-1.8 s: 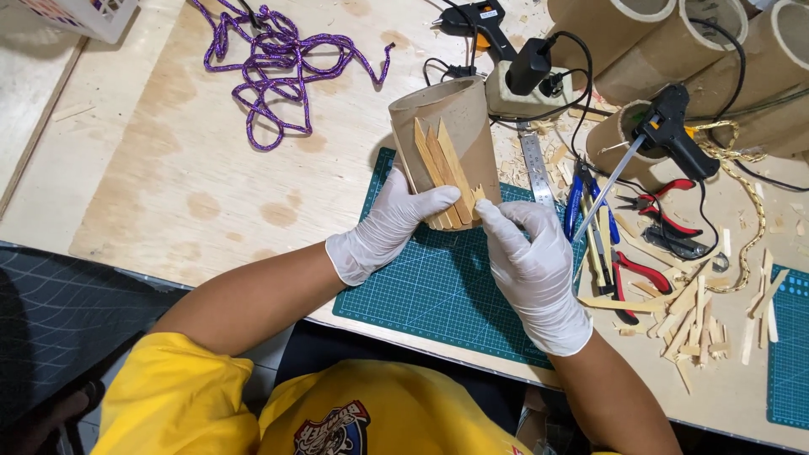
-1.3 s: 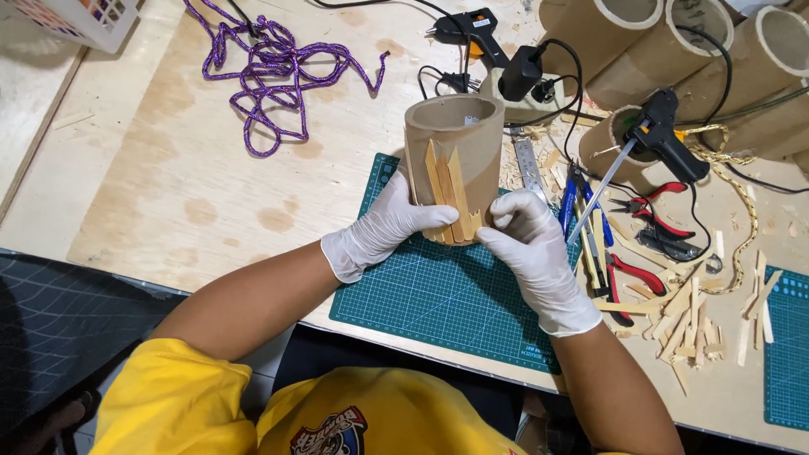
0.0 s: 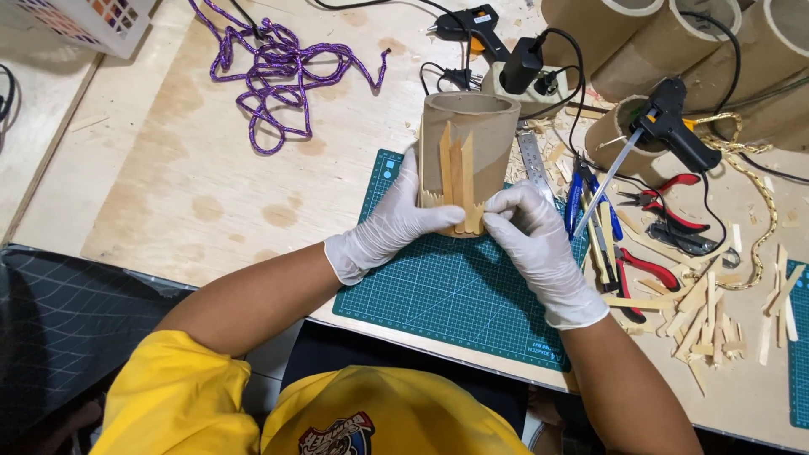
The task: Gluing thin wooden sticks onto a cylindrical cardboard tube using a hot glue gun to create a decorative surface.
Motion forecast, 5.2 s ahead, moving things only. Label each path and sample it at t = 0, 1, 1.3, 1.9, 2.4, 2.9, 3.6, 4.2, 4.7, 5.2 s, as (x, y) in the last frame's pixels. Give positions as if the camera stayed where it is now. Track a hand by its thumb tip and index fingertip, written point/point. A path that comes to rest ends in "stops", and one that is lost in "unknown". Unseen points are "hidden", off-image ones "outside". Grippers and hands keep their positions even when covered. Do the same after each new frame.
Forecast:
cardboard tube decorated with wooden sticks: (465, 161) (465, 162) (463, 163) (447, 149) (431, 132) (431, 130) (431, 135) (436, 140) (441, 140) (450, 144)
black hot glue gun with glue stick: (671, 121) (671, 121) (671, 121) (671, 121) (671, 121) (656, 117) (557, 241) (519, 234) (525, 227) (519, 232)
left hand: (473, 214)/(440, 132) (476, 223)/(435, 132) (474, 222)/(433, 132) (455, 196)/(423, 132) (434, 178)/(431, 132) (433, 179)/(420, 131) (446, 192)/(417, 121) (450, 193)/(422, 130) (453, 187)/(424, 128) (455, 203)/(426, 140)
right hand: (484, 220)/(486, 212) (473, 220)/(481, 211) (474, 219)/(483, 210) (648, 176)/(646, 162) (703, 122)/(718, 126) (663, 169)/(688, 121) (503, 251)/(518, 234) (478, 248)/(492, 227) (466, 241)/(517, 185) (478, 254)/(492, 233)

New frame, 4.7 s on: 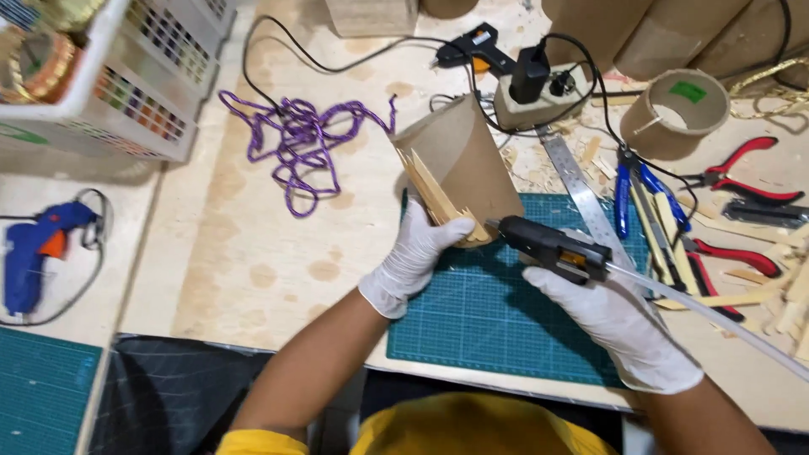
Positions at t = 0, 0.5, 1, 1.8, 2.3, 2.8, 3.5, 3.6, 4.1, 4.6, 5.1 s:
cardboard tube decorated with wooden sticks: (458, 171) (469, 171) (472, 176) (469, 175) (470, 176) (473, 175) stops
black hot glue gun with glue stick: (556, 250) (543, 259) (551, 263) (553, 260) (556, 261) (557, 258) (546, 261) stops
left hand: (478, 216)/(441, 161) (487, 229)/(446, 171) (491, 229)/(450, 169) (491, 230)/(446, 166) (490, 232)/(445, 169) (494, 237)/(445, 169) stops
right hand: (501, 270)/(546, 200) (519, 279)/(530, 254) (527, 281)/(538, 258) (527, 282)/(542, 259) (526, 280)/(541, 265) (529, 285)/(549, 272) (529, 280)/(554, 279) (533, 277)/(556, 276) (534, 281)/(562, 277) (535, 279)/(568, 276) (534, 274)/(564, 272)

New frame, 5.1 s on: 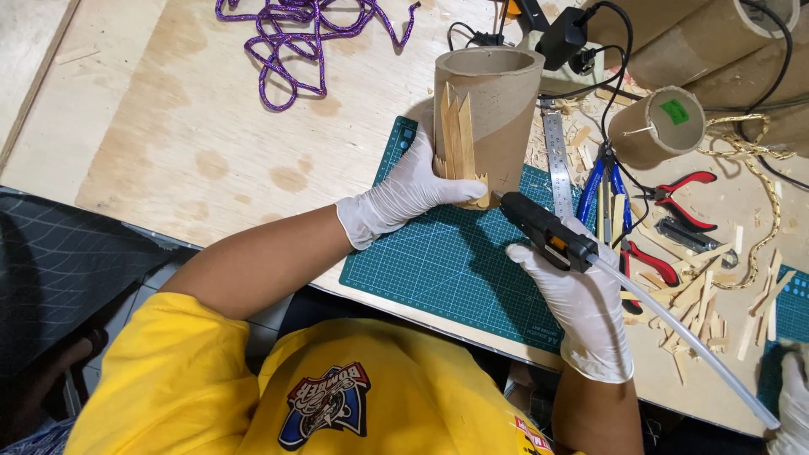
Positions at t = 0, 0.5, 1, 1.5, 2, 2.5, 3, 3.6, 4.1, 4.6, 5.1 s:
cardboard tube decorated with wooden sticks: (485, 126) (485, 126) (483, 125) (481, 124) (482, 123) (482, 123) (482, 123) (482, 124) (481, 122) (484, 107) (492, 147)
black hot glue gun with glue stick: (549, 233) (551, 231) (571, 224) (573, 224) (559, 225) (558, 224) (552, 225) (555, 227) (544, 233) (619, 236) (659, 263)
left hand: (483, 196)/(455, 113) (482, 195)/(452, 114) (480, 193)/(451, 113) (482, 193)/(451, 107) (481, 190)/(450, 107) (480, 193)/(451, 108) (480, 192)/(451, 111) (480, 196)/(452, 115) (480, 195)/(447, 113) (486, 185)/(451, 88) (497, 251)/(446, 149)
right hand: (507, 238)/(534, 243) (507, 245)/(526, 242) (543, 253)/(537, 239) (547, 256)/(536, 245) (529, 247)/(514, 253) (530, 249)/(522, 254) (524, 246)/(520, 252) (521, 242)/(518, 252) (516, 248)/(521, 250) (600, 263)/(587, 249) (645, 302)/(642, 249)

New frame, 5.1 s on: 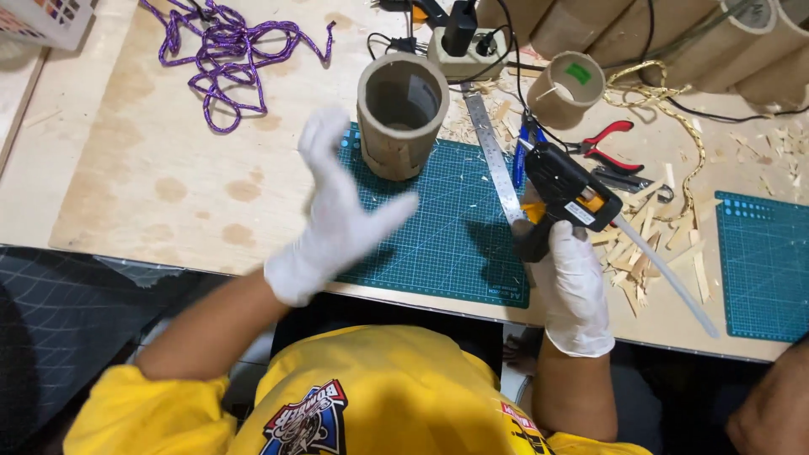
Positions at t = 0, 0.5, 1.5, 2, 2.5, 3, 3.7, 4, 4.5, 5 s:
cardboard tube decorated with wooden sticks: (401, 116) (401, 116) (401, 116) (401, 116) (405, 110) (412, 117) (413, 119) (410, 122) (393, 108) (387, 99)
black hot glue gun with glue stick: (566, 190) (500, 196) (500, 199) (535, 212) (548, 193) (526, 178) (510, 186) (505, 193) (529, 171) (596, 71)
left hand: (419, 203)/(352, 121) (500, 256)/(500, 241) (499, 256)/(495, 230) (488, 266)/(488, 238) (414, 155)/(375, 61) (401, 118)/(385, 81) (398, 124)/(390, 94) (400, 130)/(386, 98) (386, 122)/(375, 83) (376, 111)/(368, 77)
right hand: (558, 224)/(555, 184) (554, 262)/(603, 215) (606, 276)/(599, 261) (516, 234)/(511, 197) (537, 222)/(528, 179) (516, 202)/(505, 188) (500, 205)/(491, 196) (499, 217)/(493, 198) (548, 207)/(526, 154) (596, 109)/(606, 61)

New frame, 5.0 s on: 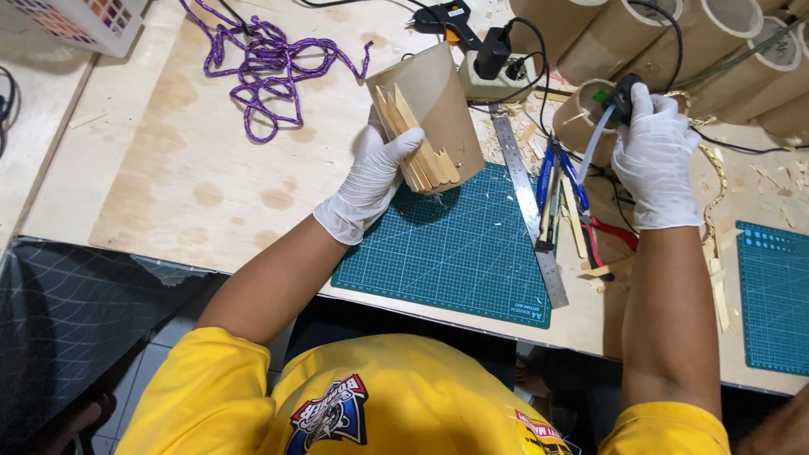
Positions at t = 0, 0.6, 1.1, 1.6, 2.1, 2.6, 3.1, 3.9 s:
cardboard tube decorated with wooden sticks: (426, 119) (422, 113) (393, 95) (385, 87) (405, 100) (333, 69) (370, 65) (409, 92)
left hand: (418, 131)/(407, 96) (435, 131)/(396, 89) (385, 114)/(364, 74) (367, 106)/(362, 77) (396, 134)/(372, 86) (319, 78)/(330, 64) (351, 92)/(363, 64) (391, 107)/(398, 78)
right hand: (624, 135)/(636, 89) (465, 233)/(444, 197) (516, 255)/(495, 220) (515, 261)/(509, 238) (438, 202)/(425, 196) (536, 244)/(522, 240) (590, 277)/(599, 274) (693, 301)/(688, 282)

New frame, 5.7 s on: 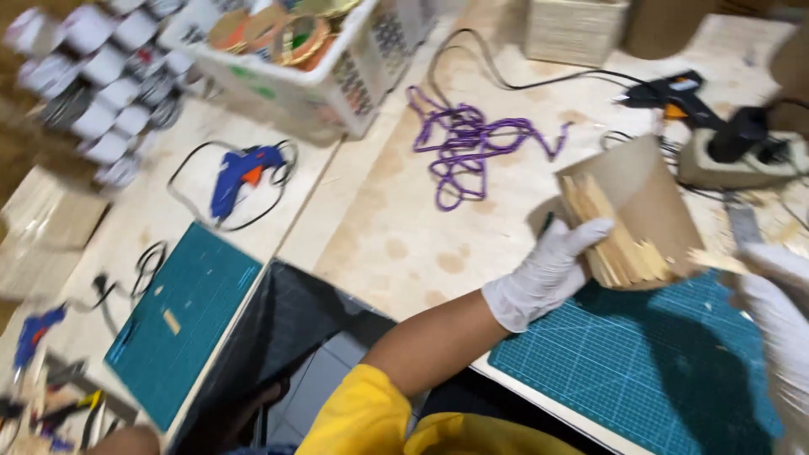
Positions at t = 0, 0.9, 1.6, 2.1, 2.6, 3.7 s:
cardboard tube decorated with wooden sticks: (628, 212) (628, 216) (629, 217) (644, 224) (644, 215) (636, 211)
short notched wooden stick: (715, 260) (687, 254) (672, 258) (686, 266) (687, 265) (681, 262)
left hand: (617, 219)/(606, 185) (641, 232)/(613, 185) (621, 234)/(634, 199) (653, 240)/(622, 200) (641, 238)/(615, 195) (653, 238)/(622, 189)
right hand: (729, 278)/(746, 255) (691, 278)/(700, 267) (688, 287)/(691, 270) (689, 290)/(705, 284) (696, 282)/(703, 282) (710, 288)/(690, 270)

